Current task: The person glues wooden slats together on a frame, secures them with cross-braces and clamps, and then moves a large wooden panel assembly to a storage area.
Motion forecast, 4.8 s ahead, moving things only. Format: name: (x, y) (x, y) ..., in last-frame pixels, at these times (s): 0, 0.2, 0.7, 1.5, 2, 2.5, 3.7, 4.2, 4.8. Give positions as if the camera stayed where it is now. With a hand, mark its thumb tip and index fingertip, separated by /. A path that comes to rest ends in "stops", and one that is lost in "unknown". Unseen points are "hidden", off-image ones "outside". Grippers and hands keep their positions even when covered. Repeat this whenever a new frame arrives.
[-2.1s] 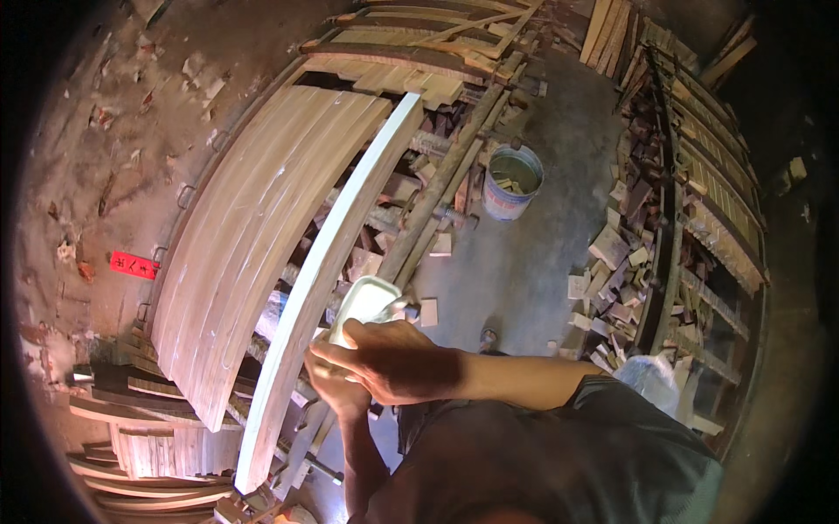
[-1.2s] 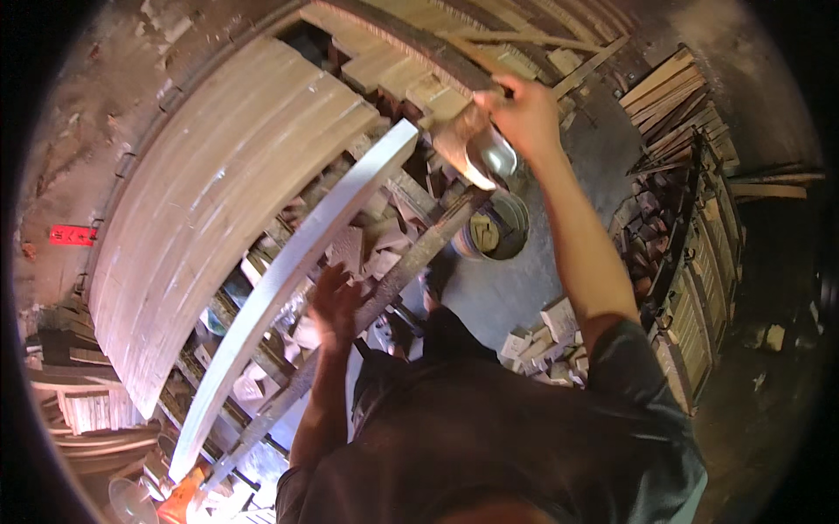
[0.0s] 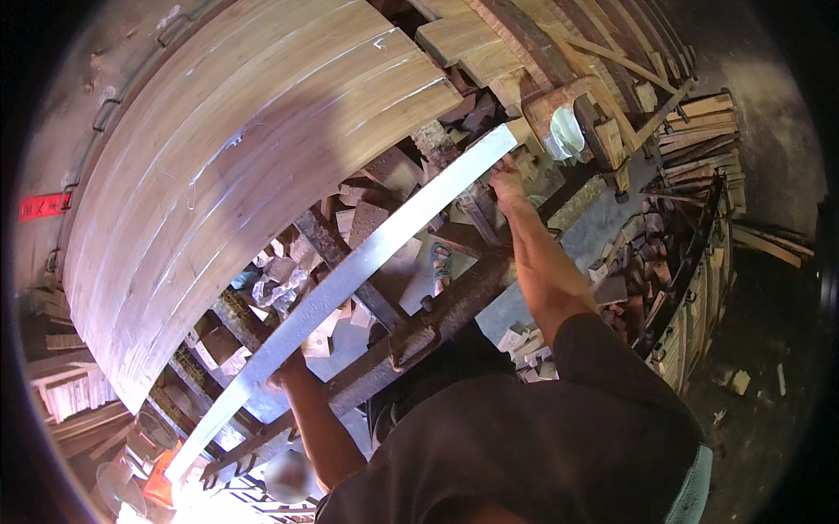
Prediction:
long wooden plank: (334, 288) (333, 286) (349, 273) (360, 230) (352, 226) (349, 222) (338, 224) (317, 237) (300, 247)
left hand: (275, 334)/(272, 337) (263, 376)/(275, 358) (269, 342)/(273, 327) (244, 326)/(252, 310) (235, 339)/(245, 324) (268, 338)/(252, 345) (231, 338)/(242, 321) (263, 316)/(270, 313) (394, 298)/(383, 300)
right hand: (490, 169)/(490, 153) (516, 177)/(517, 174) (488, 191)/(512, 180) (484, 140)/(482, 135) (476, 137)/(475, 131) (478, 143)/(473, 141) (484, 134)/(479, 140) (507, 215)/(507, 197) (515, 235)/(518, 219)

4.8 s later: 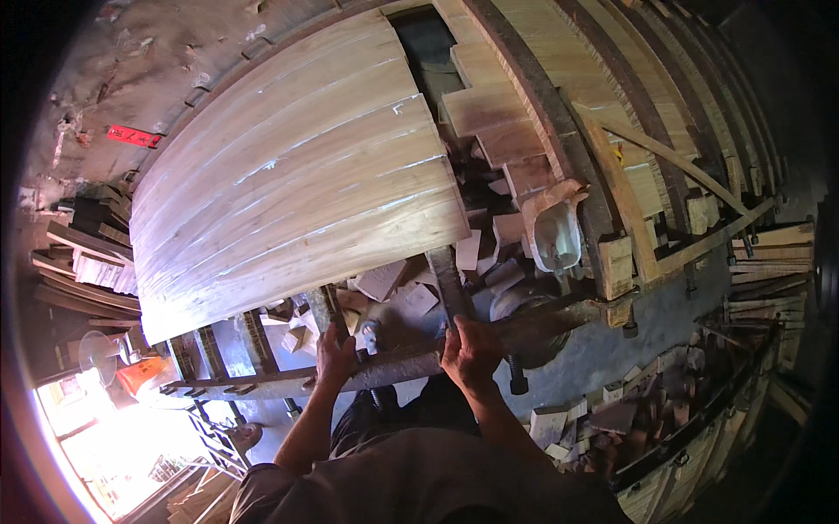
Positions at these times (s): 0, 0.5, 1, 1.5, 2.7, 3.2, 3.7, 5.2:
large wooden square with diagonal brace: (675, 157) (675, 157) (675, 157) (675, 157) (590, 109) (361, 141) (353, 116) (400, 75)
left hand: (346, 338)/(338, 336) (367, 357)/(352, 339) (371, 354)/(357, 331) (358, 350)/(351, 341) unknown
right hand: (454, 332)/(460, 319) (457, 322)/(464, 311) (467, 318)/(472, 302) (670, 257)/(664, 250) unknown

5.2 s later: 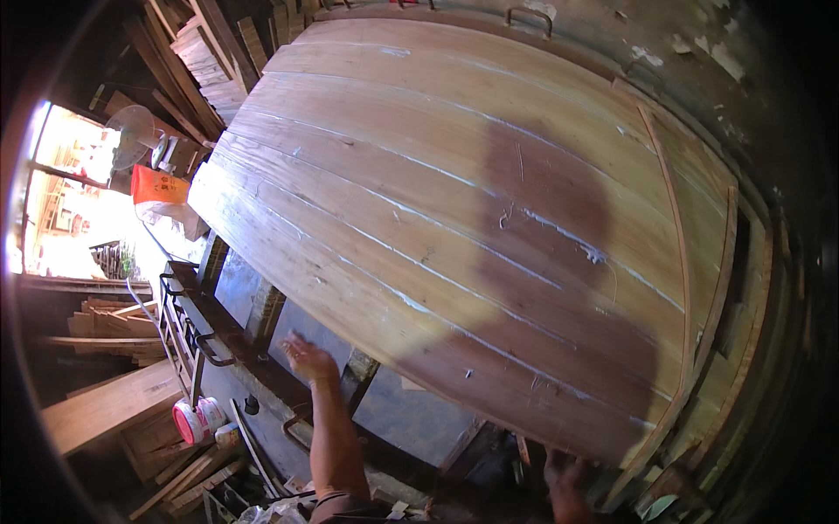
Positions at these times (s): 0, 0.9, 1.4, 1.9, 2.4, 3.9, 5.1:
large wooden square with diagonal brace: (682, 249) (631, 239) (640, 238) (641, 244) (640, 242) (645, 247) (655, 243)
left hand: (281, 345)/(286, 332) (572, 354)/(571, 325) (655, 356)/(661, 324) (659, 359)/(666, 326) (655, 352)/(667, 320) (469, 407)/(466, 398) (501, 476)/(501, 475)
right hand: (590, 442)/(580, 430) (588, 481)/(600, 477) (581, 479)/(597, 473) (588, 479)/(589, 476) (584, 476)/(596, 469) (598, 474)/(592, 473) (592, 456)/(596, 447)

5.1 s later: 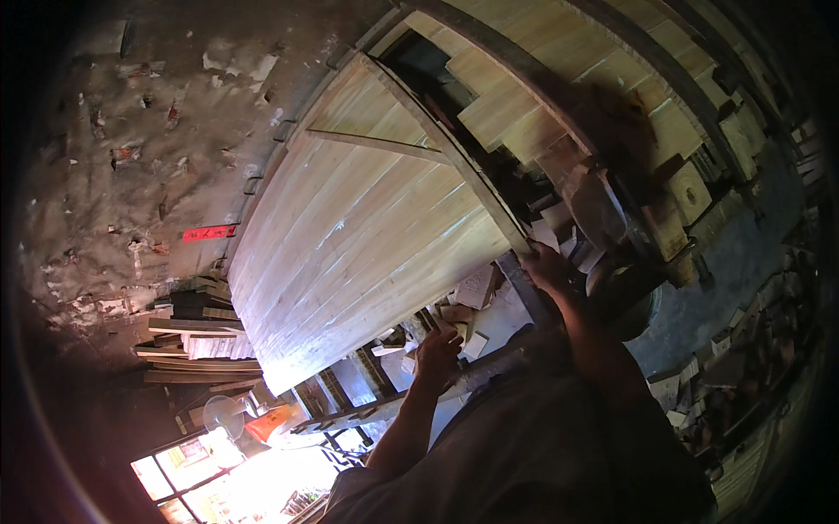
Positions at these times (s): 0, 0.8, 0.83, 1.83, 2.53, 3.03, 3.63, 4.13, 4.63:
large wooden square with diagonal brace: (380, 144) (384, 142) (385, 144) (389, 141) (389, 145) (382, 142) (376, 144) (332, 232) (194, 427)
left hand: (448, 338)/(450, 338) (440, 372)/(445, 365) (442, 372)/(445, 364) (461, 367)/(466, 362) (463, 358)/(465, 352) (471, 370)/(464, 361) (481, 406)/(467, 400) (473, 433)/(461, 420) (426, 499)/(418, 493)
right hand: (524, 257)/(526, 248) (519, 249)/(523, 251) (519, 249)/(522, 252) (515, 251)/(521, 248) (526, 256)/(523, 246) (523, 256)/(523, 231) (519, 253)/(522, 251) (473, 359)/(475, 353) (379, 474)/(375, 461)

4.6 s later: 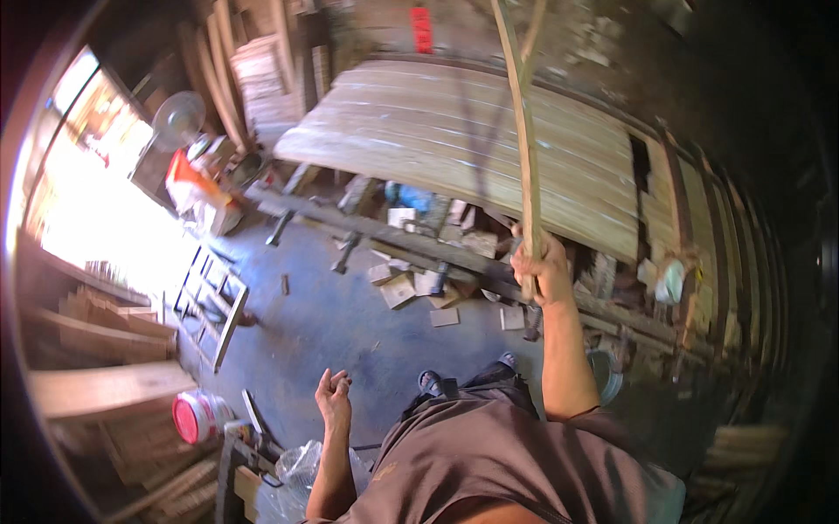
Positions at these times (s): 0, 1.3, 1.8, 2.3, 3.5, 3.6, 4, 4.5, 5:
large wooden square with diagonal brace: (534, 29) (326, 101) (331, 99) (335, 91) (331, 92) (330, 92) (327, 91) (320, 92) (311, 96)
left hand: (345, 381)/(332, 369) (294, 168)/(294, 173) (281, 171)/(285, 171) (293, 159)/(295, 158) (283, 175)/(281, 170) (284, 172)/(282, 169) stops
right hand: (515, 259)/(524, 245) (269, 192)/(282, 188) (270, 207)/(287, 193) (281, 215)/(279, 205) (281, 218)/(280, 206) (281, 216)/(279, 205) stops

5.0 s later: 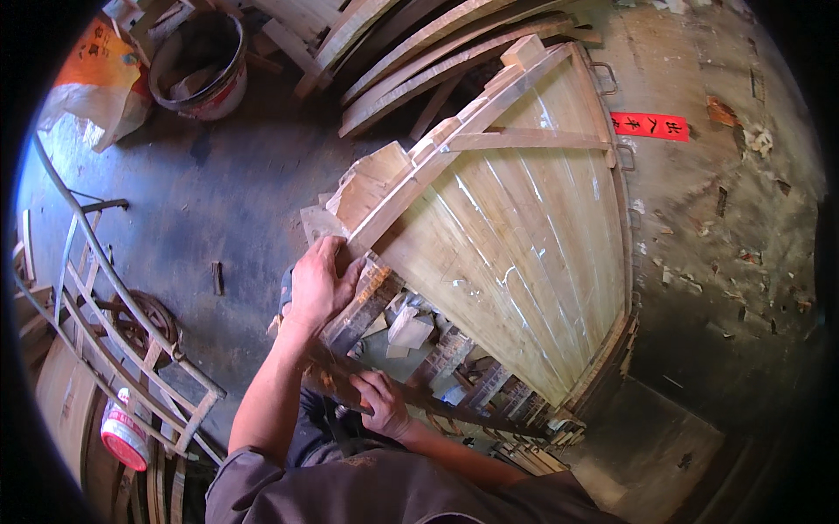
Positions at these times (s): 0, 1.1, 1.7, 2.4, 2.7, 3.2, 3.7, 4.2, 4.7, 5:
large wooden square with diagonal brace: (527, 139) (538, 134) (543, 140) (542, 140) (546, 149) (578, 222) (637, 411) (638, 461) (589, 488) (588, 482)
left hand: (359, 262)/(343, 245) (365, 256)/(344, 254) (345, 249)/(326, 260) (354, 242)/(339, 258) (361, 240)/(348, 254) (389, 347)/(381, 337) (443, 490)/(436, 488) (478, 508)/(479, 501) (500, 512)/(497, 511) (511, 505)/(507, 505)
right hand: (367, 399)/(355, 376) (365, 400)/(352, 377) (352, 402)/(346, 376) (358, 394)/(352, 375) (360, 390)/(357, 371) (402, 410)/(410, 390) (445, 497)/(431, 488) (490, 514)/(491, 505) (513, 511)/(516, 501) (517, 501)/(519, 493)

